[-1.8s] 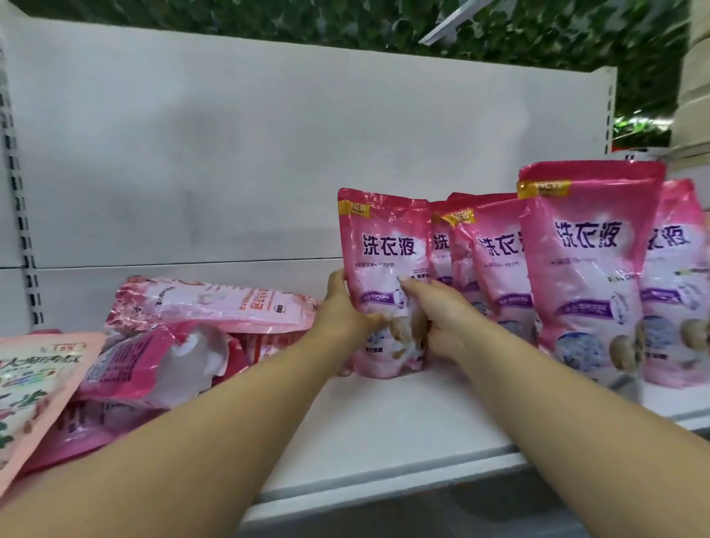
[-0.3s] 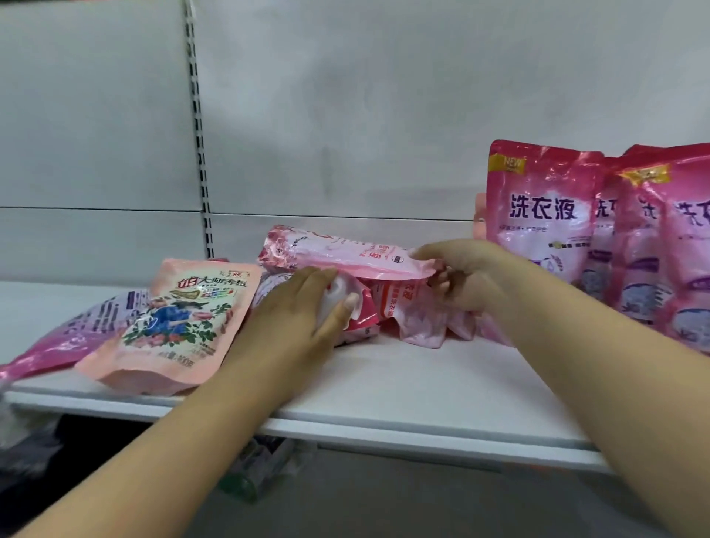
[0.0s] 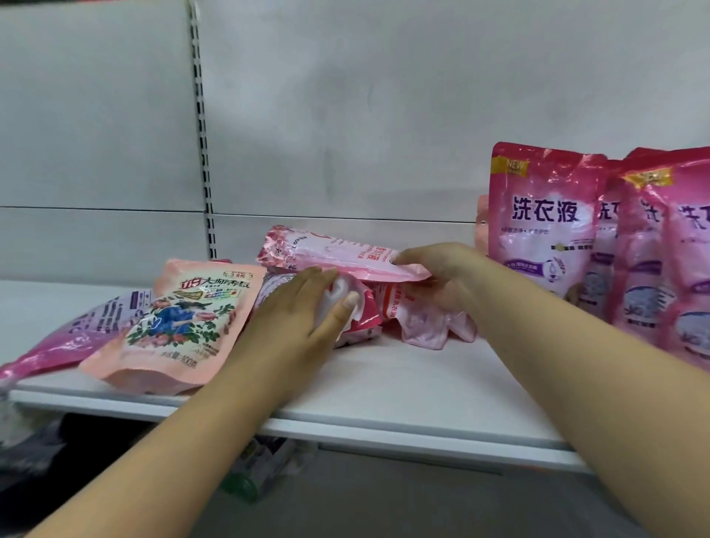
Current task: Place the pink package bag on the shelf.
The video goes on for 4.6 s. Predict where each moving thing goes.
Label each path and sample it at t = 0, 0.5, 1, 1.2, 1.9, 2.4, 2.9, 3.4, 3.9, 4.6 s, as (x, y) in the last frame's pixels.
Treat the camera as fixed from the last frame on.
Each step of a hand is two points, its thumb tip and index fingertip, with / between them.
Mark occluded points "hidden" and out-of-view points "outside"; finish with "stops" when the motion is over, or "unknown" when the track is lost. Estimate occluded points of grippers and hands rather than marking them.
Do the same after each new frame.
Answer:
pale pink floral detergent pouch: (344, 255) (332, 206) (412, 186) (442, 212) (597, 221) (581, 259) (537, 233) stops
pale pink floral detergent pouch: (413, 311) (413, 311) (413, 311) (413, 311) (413, 311) (413, 311) (413, 311) (391, 295) (389, 279) (492, 233)
left hand: (354, 296)/(345, 269) (346, 276)/(338, 244) (351, 201)/(305, 173) (456, 226)/(413, 203) (628, 292)/(535, 216) (579, 354)/(540, 298) (378, 318)/(342, 259) (380, 339)/(343, 266) (385, 336)/(342, 259) (534, 371)/(426, 203)
right hand: (389, 268)/(401, 270) (380, 183)/(389, 152) (431, 37)/outside (461, 51)/(460, 2) (606, 222)/(595, 218) (585, 259)/(591, 252) (463, 252)/(503, 201) (410, 273)/(418, 271) (391, 242)/(398, 246) (471, 128)/(483, 114)

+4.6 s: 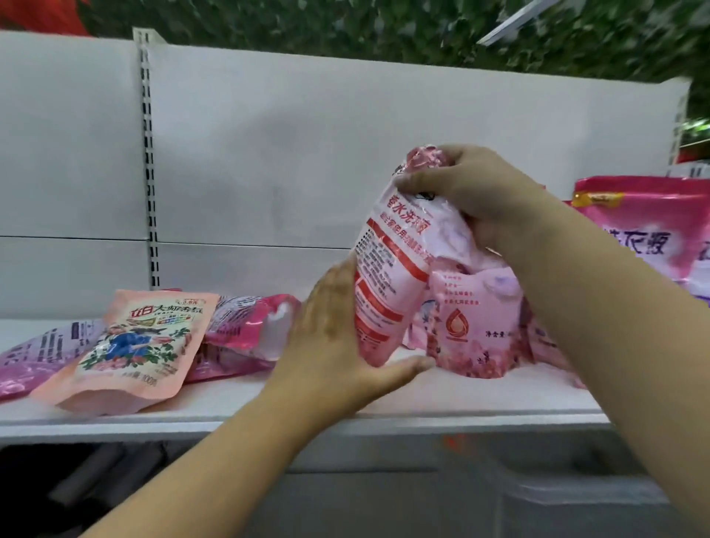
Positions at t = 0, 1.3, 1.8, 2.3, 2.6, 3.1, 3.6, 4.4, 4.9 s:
pale pink floral detergent pouch: (405, 261) (472, 263) (510, 285) (511, 281) (496, 264) stops
pale pink floral detergent pouch: (419, 327) (419, 327) (419, 327) (419, 327) (419, 327) (348, 312) (319, 278) (284, 252) (298, 262)
left hand: (436, 356)/(359, 238) (482, 352)/(433, 288) (529, 380)/(451, 301) (510, 373)/(465, 307) (328, 306)/(318, 272) (288, 312)/(292, 278) (315, 267)/(313, 260) (268, 239)/(254, 231) (279, 246)/(281, 243)
right hand: (389, 185)/(397, 177) (498, 191)/(503, 202) (525, 277)/(517, 273) (529, 306)/(569, 274) (379, 285)/(402, 255) (348, 313)/(377, 312) (336, 264)/(354, 283) (347, 207)/(346, 218) (338, 232)/(344, 232)

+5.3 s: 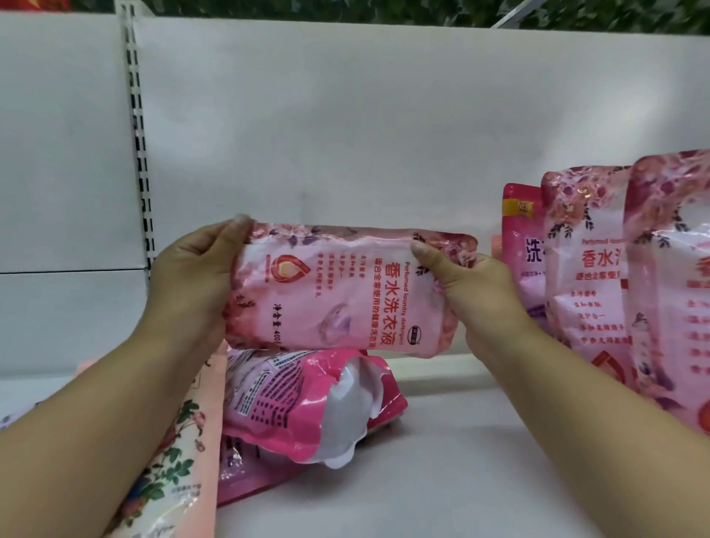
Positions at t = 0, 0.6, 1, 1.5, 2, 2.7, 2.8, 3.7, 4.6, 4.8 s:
pale pink floral detergent pouch: (346, 291) (311, 267) (365, 209) (402, 292) (401, 287) (395, 267) stops
magenta detergent pouch: (305, 402) (305, 402) (305, 402) (305, 402) (305, 402) (305, 402) (298, 395) (241, 294) (373, 225) (409, 260)
magenta detergent pouch: (257, 468) (257, 468) (257, 468) (257, 468) (257, 468) (257, 468) (257, 468) (257, 468) (257, 468) (304, 417)
left hand: (250, 214)/(258, 220) (199, 235)/(215, 251) (278, 253)/(291, 264) (343, 301)/(344, 330) (336, 306)/(322, 343) (289, 254)/(292, 263) (267, 242)/(270, 254) (253, 220)/(292, 276) (284, 250)/(310, 246) (361, 360)/(353, 343)
right hand: (406, 241)/(416, 262) (387, 287)/(389, 331) (404, 179)/(401, 180) (424, 231)/(425, 244) (391, 336)/(398, 320) (297, 304)/(330, 344) (267, 354)/(300, 374) (209, 317)/(215, 312) (379, 185)/(391, 185) (424, 212)/(435, 223)

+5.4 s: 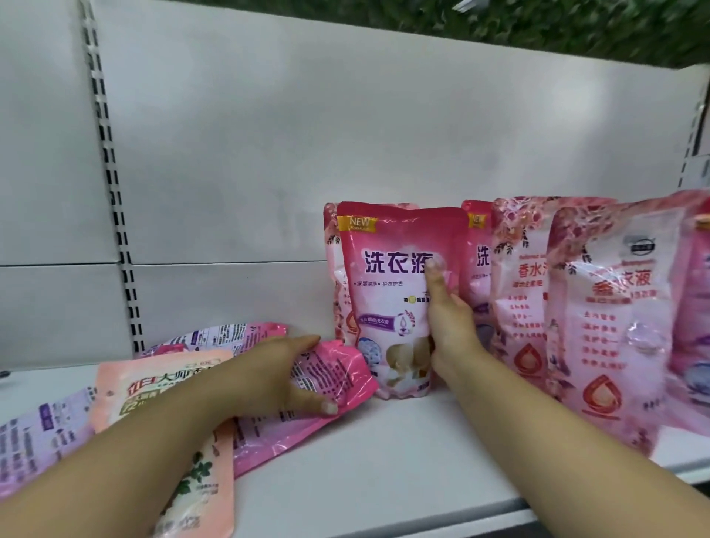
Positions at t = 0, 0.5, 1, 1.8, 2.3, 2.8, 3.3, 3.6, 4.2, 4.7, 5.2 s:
magenta detergent pouch: (399, 300) (388, 293) (333, 274) stops
magenta detergent pouch: (300, 405) (313, 431) (307, 427) (348, 461) (398, 486) (407, 415) (412, 333) (418, 336) (423, 327) (422, 304) (409, 305)
left hand: (346, 417)/(328, 327) (349, 409)/(364, 367) (348, 324)/(325, 336) (252, 432)/(232, 387) (251, 423)/(235, 385) (242, 411)/(250, 363) (405, 311)/(402, 310) (437, 324)/(404, 320) (449, 432)/(392, 332) (432, 374)/(370, 302) (421, 385)/(358, 303)
right hand: (426, 249)/(408, 277) (411, 263)/(400, 284) (358, 324)/(373, 282) (381, 443)/(366, 349) outside/(401, 456) (397, 353)/(430, 376) (459, 283)/(415, 296) (449, 310)/(445, 299) (481, 278)/(432, 288) (453, 268)/(421, 275) (418, 310)/(434, 286)

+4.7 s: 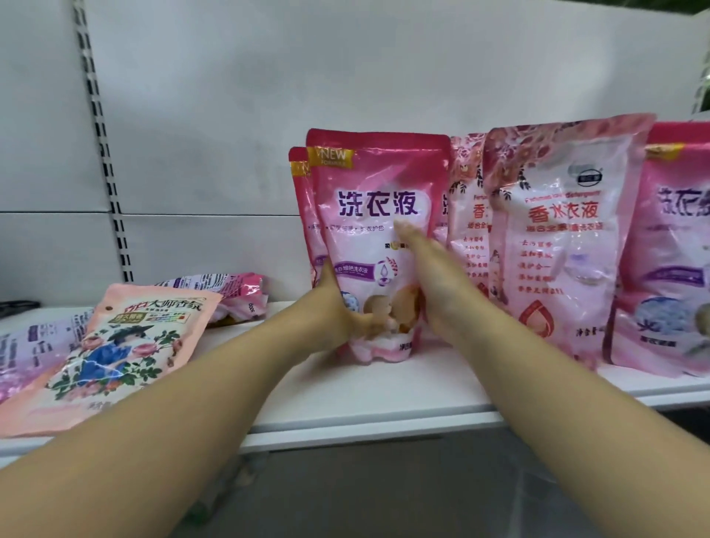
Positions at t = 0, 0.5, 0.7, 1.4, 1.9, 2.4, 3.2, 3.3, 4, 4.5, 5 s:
magenta detergent pouch: (377, 244) (363, 243) (340, 225) stops
peach illustrated detergent pouch: (117, 357) (117, 357) (117, 357) (139, 265) (390, 283) (416, 281) (403, 283) stops
magenta detergent pouch: (222, 294) (222, 294) (222, 294) (222, 294) (222, 294) (222, 294) (222, 294) (222, 294) (226, 312) (209, 301) (192, 233)
magenta detergent pouch: (39, 349) (39, 349) (39, 349) (39, 349) (39, 349) (39, 349) (39, 349) (43, 351) (14, 368) (34, 341) outside
left hand: (386, 313)/(336, 249) (368, 316)/(317, 243) (219, 304)/(197, 260) (141, 283)/(116, 249) (378, 322)/(369, 285) (384, 363)/(377, 321) (109, 309)/(101, 277) (122, 361)/(113, 303) (93, 351)/(85, 305) (106, 332)/(90, 315) (176, 181)/(185, 225)
right hand: (391, 196)/(384, 221) (371, 249)/(396, 231) (332, 254)/(371, 189) (189, 226)/(189, 216) (413, 230)/(412, 229) (415, 304)/(414, 282) (195, 282)/(219, 293) (192, 274)/(217, 277) (214, 283)/(269, 288) (206, 297)/(234, 289) (209, 206)/(198, 227)

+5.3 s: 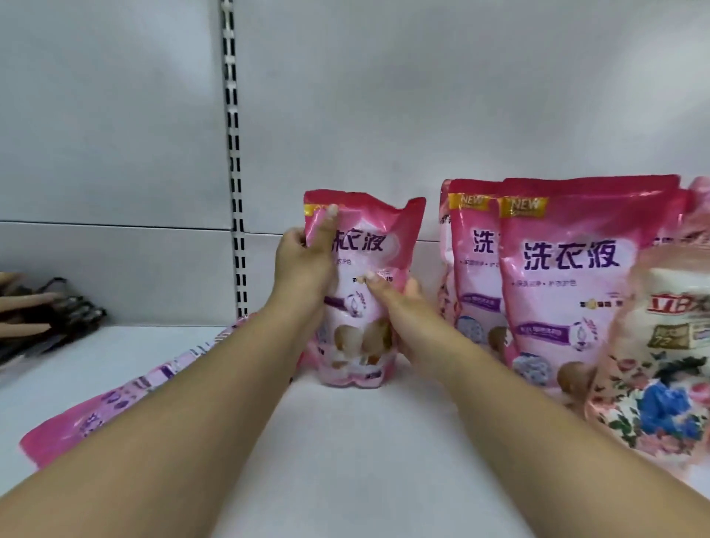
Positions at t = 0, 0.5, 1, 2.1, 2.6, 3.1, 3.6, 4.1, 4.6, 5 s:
magenta detergent pouch: (357, 288) (362, 275) (360, 277) (376, 269) stops
magenta detergent pouch: (128, 399) (128, 399) (128, 399) (128, 399) (222, 440) (284, 502) (363, 449) (368, 307) (400, 290) (386, 280)
left hand: (334, 198)/(331, 233) (323, 208)/(331, 211) (341, 241)/(341, 244) (250, 297)/(234, 313) outside/(246, 403) outside/(260, 536) (366, 375)/(382, 332) (377, 323)/(366, 312) (393, 382)/(372, 302) (387, 376)/(348, 319)
right hand: (363, 259)/(371, 272) (362, 242)/(379, 237) (378, 214)/(383, 224) (372, 276)/(391, 283) (270, 291)/(294, 240) (251, 490)/(241, 406) (391, 383)/(455, 424) (367, 304)/(377, 283) (387, 339)/(400, 334) (399, 363)/(404, 348)

